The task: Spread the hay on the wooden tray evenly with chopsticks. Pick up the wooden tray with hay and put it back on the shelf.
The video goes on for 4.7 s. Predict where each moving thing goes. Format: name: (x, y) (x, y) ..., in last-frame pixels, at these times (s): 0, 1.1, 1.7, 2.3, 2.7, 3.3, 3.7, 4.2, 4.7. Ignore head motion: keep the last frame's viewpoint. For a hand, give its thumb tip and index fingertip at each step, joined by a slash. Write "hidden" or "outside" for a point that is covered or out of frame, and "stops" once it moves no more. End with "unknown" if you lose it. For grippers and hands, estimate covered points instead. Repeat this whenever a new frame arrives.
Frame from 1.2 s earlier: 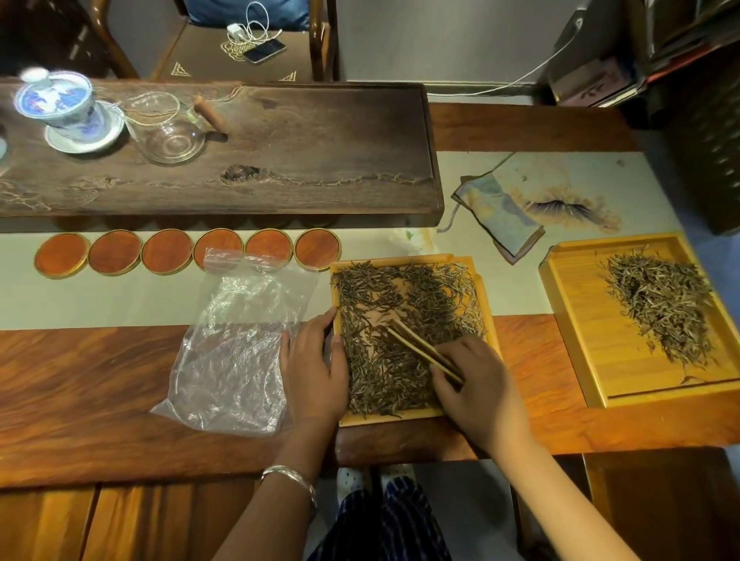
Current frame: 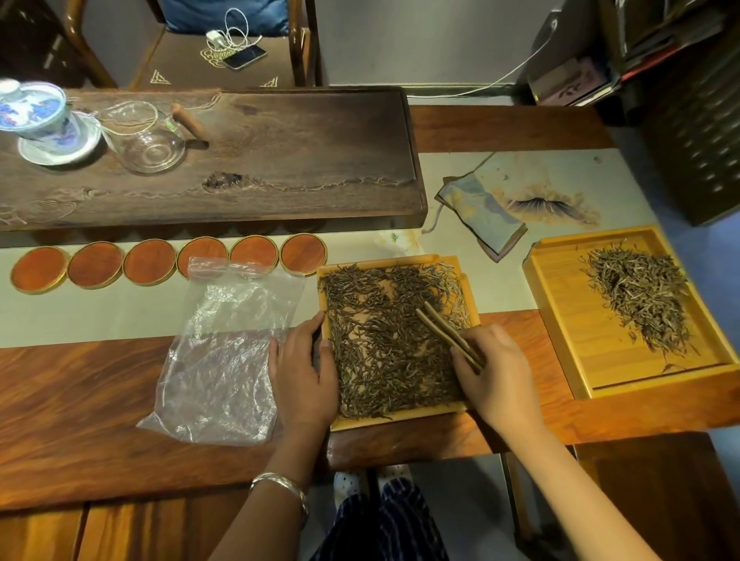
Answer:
square wooden tray with hay: (395, 340) (395, 340) (395, 340) (403, 338) (393, 332) (302, 249) outside hidden hidden
bamboo chopsticks: (449, 333) (370, 182) (374, 196) (374, 196) (374, 196) hidden hidden hidden hidden
clear plastic bag: (225, 356) (225, 356) (225, 356) (224, 377) (218, 391) (205, 477) (205, 477) (205, 477) hidden
left hand: (321, 339)/(324, 312) (321, 339)/(324, 312) (321, 337)/(323, 309) (318, 341)/(321, 320) (310, 336)/(303, 315) (159, 273)/(170, 237) outside unknown
right hand: (454, 352)/(456, 337) (372, 192)/(381, 185) (502, 283)/(497, 278) (499, 323)/(473, 308) (473, 317)/(454, 297) (432, 206)/(408, 188) (207, 29)/(131, 32) unknown

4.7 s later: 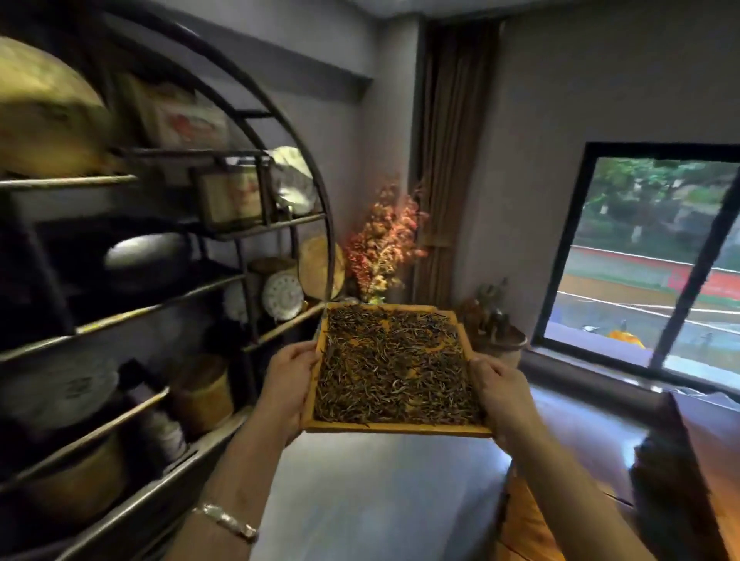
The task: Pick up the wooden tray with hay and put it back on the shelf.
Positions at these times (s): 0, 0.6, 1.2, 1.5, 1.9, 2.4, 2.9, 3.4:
square wooden tray with hay: (395, 367) (22, 360) outside outside outside outside outside outside
left hand: (316, 356)/(329, 348) outside outside outside outside outside outside outside
right hand: (473, 362)/(452, 365) (110, 322)/(85, 334) outside (13, 316)/(5, 335) (29, 329)/(28, 343) (40, 339)/(42, 346) (51, 345)/(51, 345) (36, 368)/(34, 342)

